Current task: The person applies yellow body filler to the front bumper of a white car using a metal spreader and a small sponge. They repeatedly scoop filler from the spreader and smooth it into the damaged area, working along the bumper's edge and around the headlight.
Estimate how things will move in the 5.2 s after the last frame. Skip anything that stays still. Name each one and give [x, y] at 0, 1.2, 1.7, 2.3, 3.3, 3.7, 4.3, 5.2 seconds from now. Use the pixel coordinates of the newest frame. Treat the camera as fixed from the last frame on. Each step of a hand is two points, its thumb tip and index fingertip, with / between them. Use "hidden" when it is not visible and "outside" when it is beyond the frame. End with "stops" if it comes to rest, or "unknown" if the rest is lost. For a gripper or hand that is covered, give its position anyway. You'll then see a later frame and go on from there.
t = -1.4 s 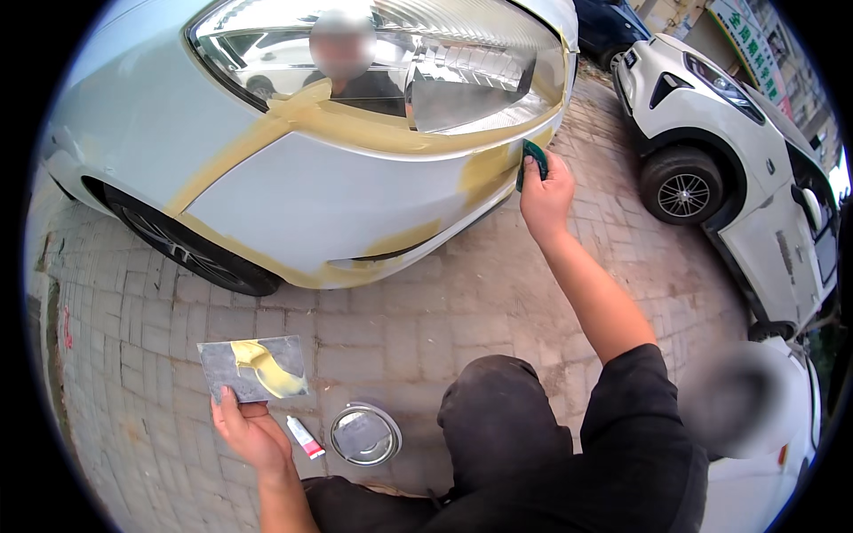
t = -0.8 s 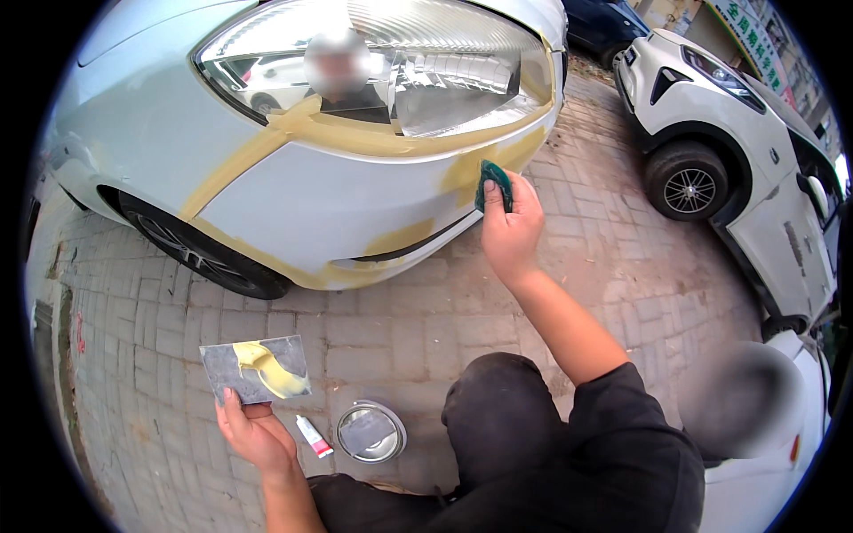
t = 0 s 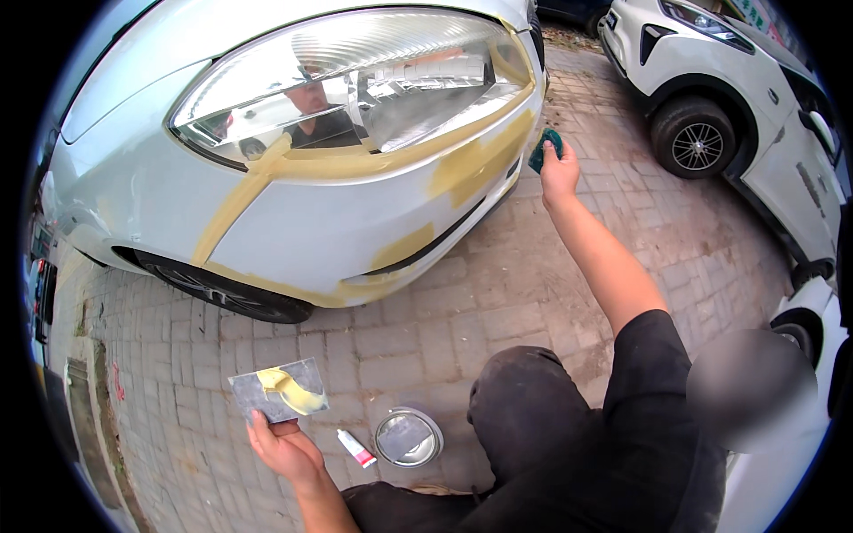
gray metal filler plate: [279, 392] [286, 392] [286, 390] [290, 394] [260, 405] [263, 404] [266, 401] [281, 393]
small teal spreader: [546, 149] [470, 199] [502, 240] [447, 256] [396, 259] [450, 224] [479, 223] [445, 272]
left hand: [251, 414]/[256, 396] [256, 412]/[261, 394] [256, 413]/[261, 396] [259, 417]/[264, 397] [231, 427]/[235, 408] [234, 424]/[238, 406] [238, 421]/[242, 403] [251, 412]/[254, 396]
right hand: [545, 140]/[544, 136] [464, 197]/[464, 187] [513, 225]/[508, 221] [451, 245]/[446, 240] [391, 260]/[395, 251] [442, 225]/[451, 214] [477, 221]/[480, 208] [444, 268]/[443, 255]

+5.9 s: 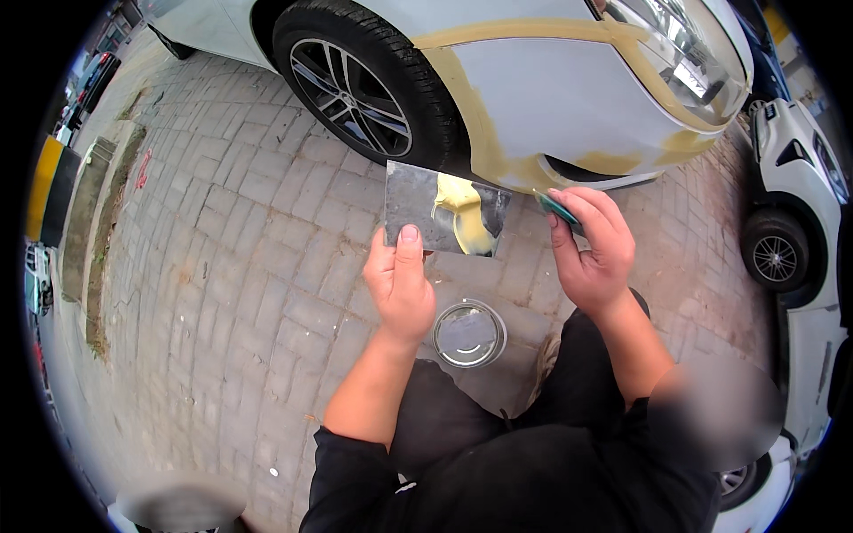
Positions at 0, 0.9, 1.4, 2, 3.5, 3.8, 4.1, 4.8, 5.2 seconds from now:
gray metal filler plate: [444, 212] [453, 221] [441, 209] [447, 211] [426, 141] [469, 108] [498, 66] outside outside
small teal spreader: [560, 211] [495, 244] [502, 247] [464, 264] [537, 232] [541, 221] [556, 246] [537, 232] [554, 221]
left hand: [403, 234]/[418, 222] [430, 246]/[441, 236] [407, 230]/[420, 223] [427, 234]/[431, 213] [365, 127]/[376, 105] [430, 66]/[450, 71] [464, 24]/[499, 43] outside outside
right hand: [555, 218]/[557, 194] [521, 248]/[502, 232] [524, 257]/[507, 240] [494, 271]/[473, 254] [535, 231]/[521, 226] [541, 218]/[532, 213] [558, 236]/[554, 232] [547, 229]/[550, 227] [567, 222]/[566, 217]

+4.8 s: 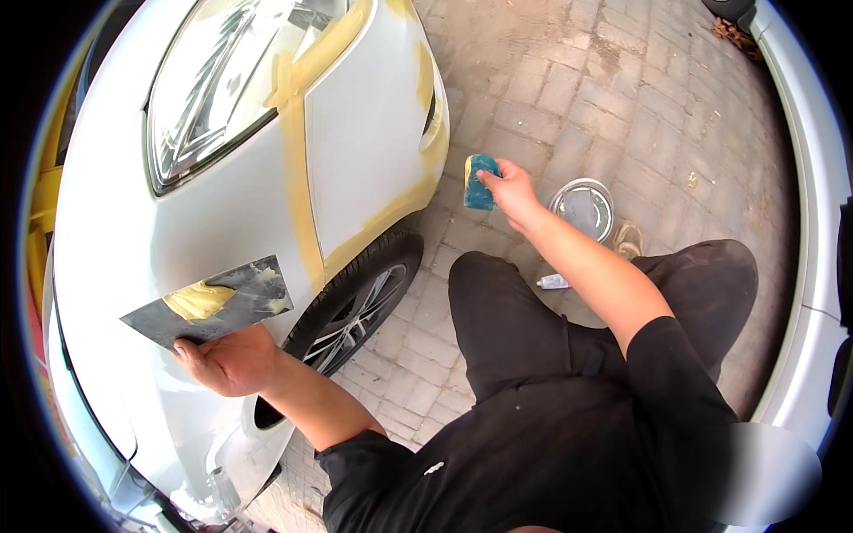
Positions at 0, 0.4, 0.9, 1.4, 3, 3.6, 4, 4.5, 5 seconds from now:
gray metal filler plate: [213, 304] [182, 221] [238, 56] [235, 45] [217, 46] [250, 30] [267, 32] stops
small teal spreader: [481, 183] [468, 162] [453, 152] [447, 130] [448, 128] [437, 169] [450, 136] [424, 152] [428, 162]
left hand: [179, 357]/[165, 314] [122, 251]/[144, 182] [162, 50]/[209, 6] [136, 49]/outside [127, 43]/[184, 1] [152, 25]/outside [171, 13]/outside [170, 12]/outside [167, 13]/outside
right hand: [478, 172]/[475, 166] [470, 148]/[464, 146] [451, 147]/[447, 143] [446, 130]/[446, 124] [447, 131]/[445, 129] [432, 164]/[432, 157] [448, 128]/[449, 123] [426, 152]/[423, 149] [428, 154]/[429, 158]

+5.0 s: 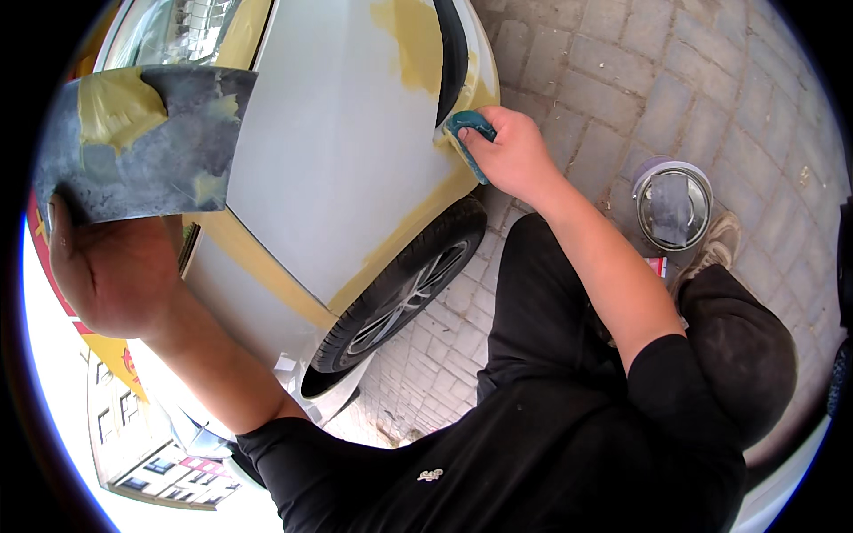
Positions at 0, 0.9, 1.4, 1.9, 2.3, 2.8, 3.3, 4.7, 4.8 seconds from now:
gray metal filler plate: [147, 143] [137, 147] [137, 148] [134, 148] [157, 91] [290, 101] [298, 117] [222, 88] [220, 92]
small teal spreader: [469, 139] [516, 95] [468, 144] [520, 100] [511, 57] [426, 103] [410, 117] [480, 163] [489, 163]
left hand: [51, 250]/[57, 168] [57, 241]/[68, 157] [57, 239]/[69, 159] [57, 235]/[71, 159] [84, 189]/[89, 120] [226, 139]/[238, 98] [242, 151]/[247, 107] [131, 165]/[151, 138] [129, 164]/[146, 137]
right hand: [467, 130]/[472, 132] [505, 95]/[505, 88] [466, 144]/[466, 134] [513, 99]/[513, 92] [501, 58]/[505, 38] [466, 109]/[431, 74] [438, 134]/[409, 107] [479, 161]/[481, 149] [488, 156]/[489, 144]

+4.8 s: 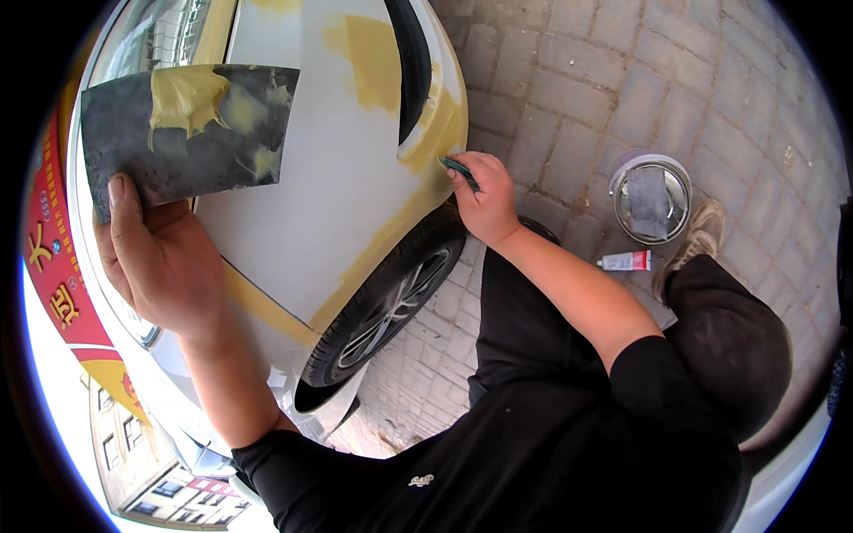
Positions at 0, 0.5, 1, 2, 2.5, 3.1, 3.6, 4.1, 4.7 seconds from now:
gray metal filler plate: [189, 132] [197, 128] [199, 129] [202, 126] [201, 132] [208, 128] [208, 130] [205, 140] [250, 133]
small teal spreader: [460, 172] [448, 172] [465, 126] [469, 131] [480, 106] [453, 130] [442, 177] [491, 110] [373, 129]
left hand: [114, 206]/[127, 180] [117, 199]/[126, 162] [118, 194]/[128, 154] [123, 190]/[128, 144] [126, 190]/[130, 145] [131, 182]/[138, 143] [132, 182]/[139, 141] [131, 194]/[130, 156] [196, 178]/[199, 137]
right hand: [458, 165]/[458, 153] [445, 173]/[445, 161] [464, 125]/[465, 117] [462, 137]/[463, 127] [472, 110]/[472, 102] [449, 131]/[449, 119] [438, 172]/[439, 159] [489, 106]/[487, 100] [404, 129]/[373, 94]

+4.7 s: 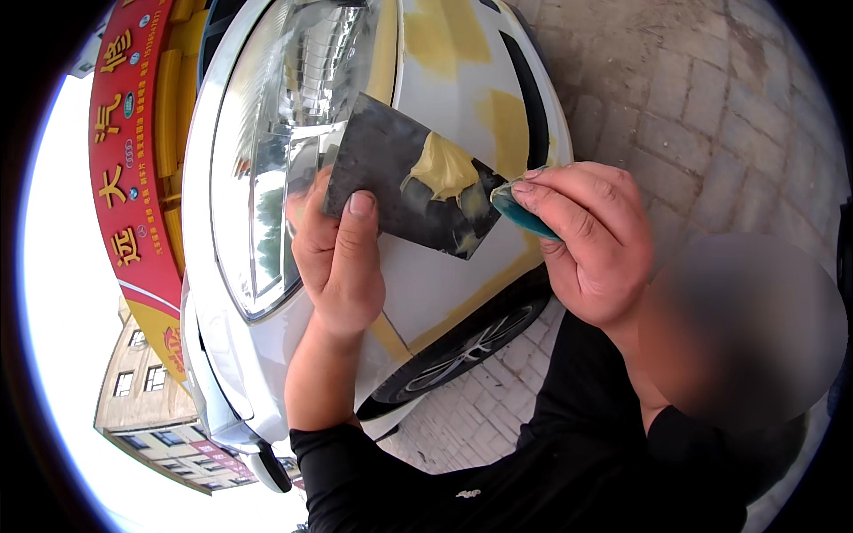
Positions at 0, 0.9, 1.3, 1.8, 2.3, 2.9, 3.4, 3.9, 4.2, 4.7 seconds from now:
gray metal filler plate: [411, 179] [401, 182] [356, 147] [329, 76] [322, 85] [327, 82] [332, 88] [342, 86] [336, 82] [335, 84]
small teal spreader: [522, 209] [492, 233] [614, 119] [573, 114] [567, 119] [586, 142] [552, 93] [565, 122] [571, 154] [580, 119]
left hand: [356, 202]/[361, 167] [331, 209]/[340, 168] [286, 173]/[292, 133] [266, 89]/[260, 68] [263, 84]/[250, 63] [267, 85]/[258, 60] [271, 90]/[262, 63] [277, 89]/[267, 61] stops
right hand: [543, 212]/[530, 185] [510, 255]/[487, 238] [608, 120]/[603, 109] [571, 115]/[566, 107] [564, 120]/[559, 111] [581, 145]/[574, 136] [551, 96]/[545, 86] [563, 126]/[557, 114] [568, 158]/[562, 144] [574, 122]/[568, 114]

